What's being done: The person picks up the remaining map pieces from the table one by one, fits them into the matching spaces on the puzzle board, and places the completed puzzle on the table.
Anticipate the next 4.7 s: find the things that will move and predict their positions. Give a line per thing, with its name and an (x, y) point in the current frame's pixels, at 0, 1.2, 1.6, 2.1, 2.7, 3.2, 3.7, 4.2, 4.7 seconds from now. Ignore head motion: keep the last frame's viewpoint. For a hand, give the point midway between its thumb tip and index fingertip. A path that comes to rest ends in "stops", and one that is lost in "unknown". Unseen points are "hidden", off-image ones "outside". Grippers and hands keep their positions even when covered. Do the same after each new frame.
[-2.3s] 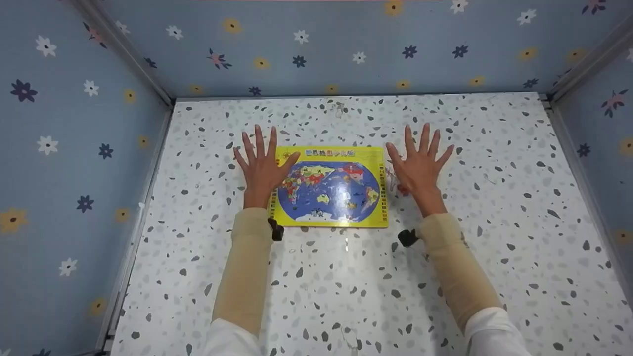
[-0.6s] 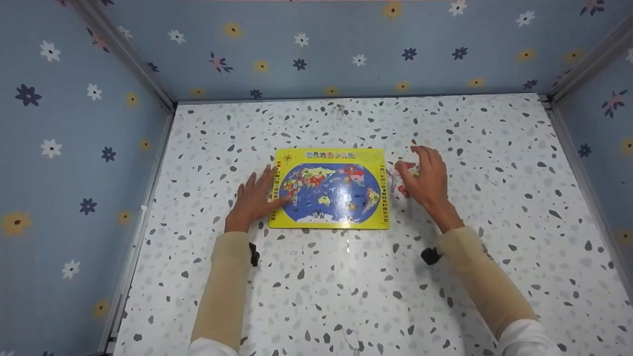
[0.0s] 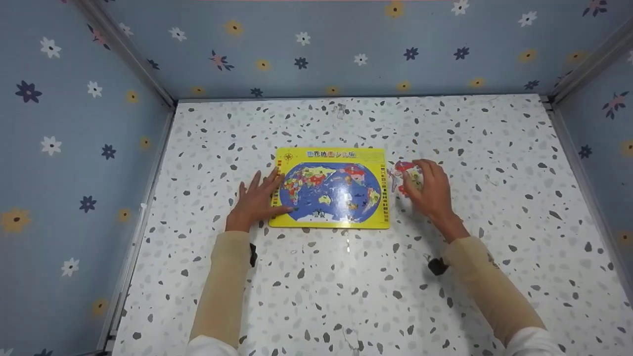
red map puzzle piece: (402, 190) (405, 190) (405, 190) (404, 191) (400, 188) (394, 184) (385, 181) (374, 177) (363, 175)
right hand: (400, 164) (402, 188) (401, 188) (401, 189) (398, 185) (391, 183) (381, 178) (372, 174) (362, 172)

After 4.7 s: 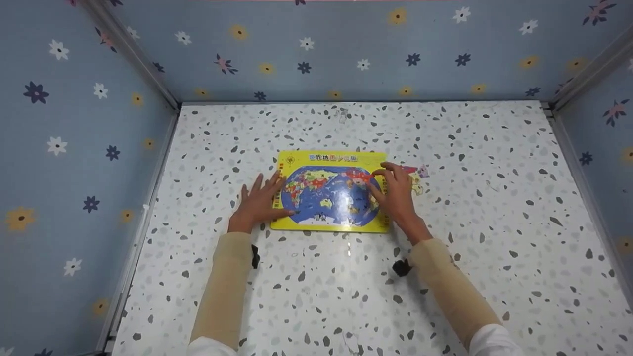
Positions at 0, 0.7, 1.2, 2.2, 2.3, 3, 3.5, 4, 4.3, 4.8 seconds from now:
red map puzzle piece: (364, 179) (351, 178) (342, 179) (329, 181) (328, 181) (321, 182) stops
right hand: (364, 176) (348, 177) (339, 176) (327, 177) (325, 178) (319, 178) (317, 179) stops

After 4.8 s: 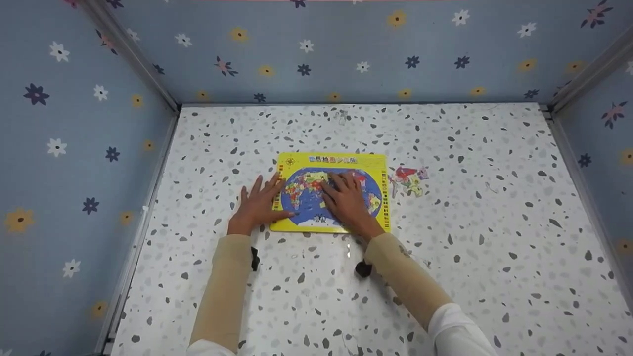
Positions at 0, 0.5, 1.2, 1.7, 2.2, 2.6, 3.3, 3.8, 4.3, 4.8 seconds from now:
right hand: (314, 184) (315, 185) (313, 184) (294, 186) (285, 187) stops

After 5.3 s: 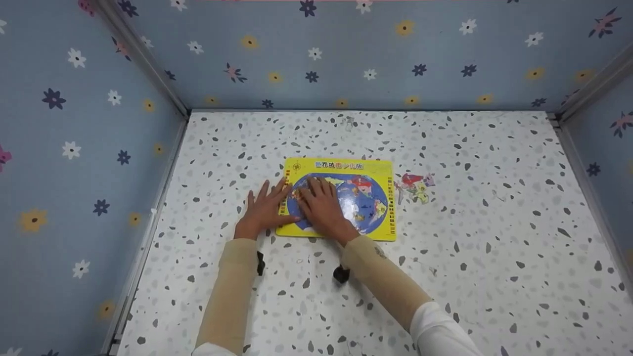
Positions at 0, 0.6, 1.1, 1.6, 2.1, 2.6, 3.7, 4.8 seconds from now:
right hand: (292, 190) (304, 187) (325, 184) (337, 184) (350, 187) (363, 190) (390, 190) (407, 193)

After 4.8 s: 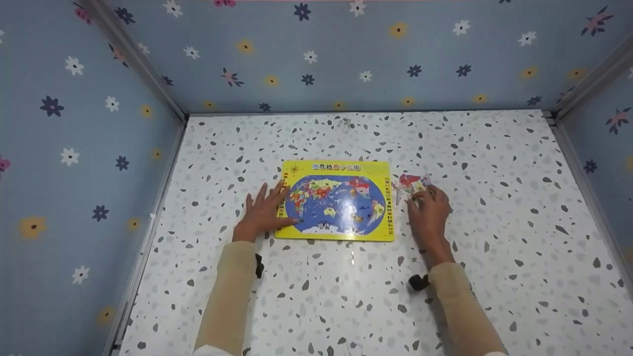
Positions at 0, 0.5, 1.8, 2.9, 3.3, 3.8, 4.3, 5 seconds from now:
small map puzzle piece: (412, 197) (411, 196) (408, 195) (395, 192) (385, 190) (373, 190) (359, 189) (343, 191)
right hand: (404, 194) (404, 192) (403, 191) (387, 188) (378, 187) (366, 186) (353, 185) (338, 185)

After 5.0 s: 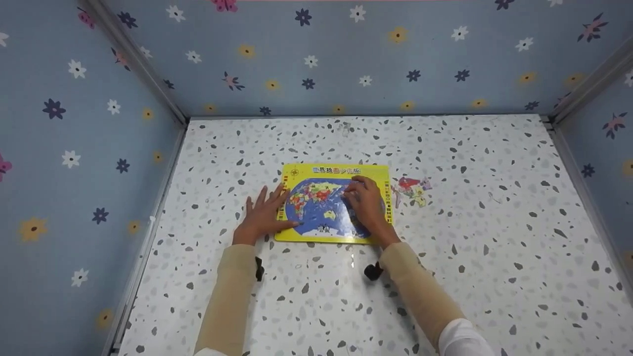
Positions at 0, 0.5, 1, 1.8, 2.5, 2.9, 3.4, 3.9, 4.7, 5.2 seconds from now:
small map puzzle piece: (343, 194) (334, 194) (330, 193) (328, 193) (326, 192) (325, 192) hidden hidden hidden hidden
right hand: (338, 188) (328, 188) (322, 189) (320, 187) (318, 186) (317, 188) stops

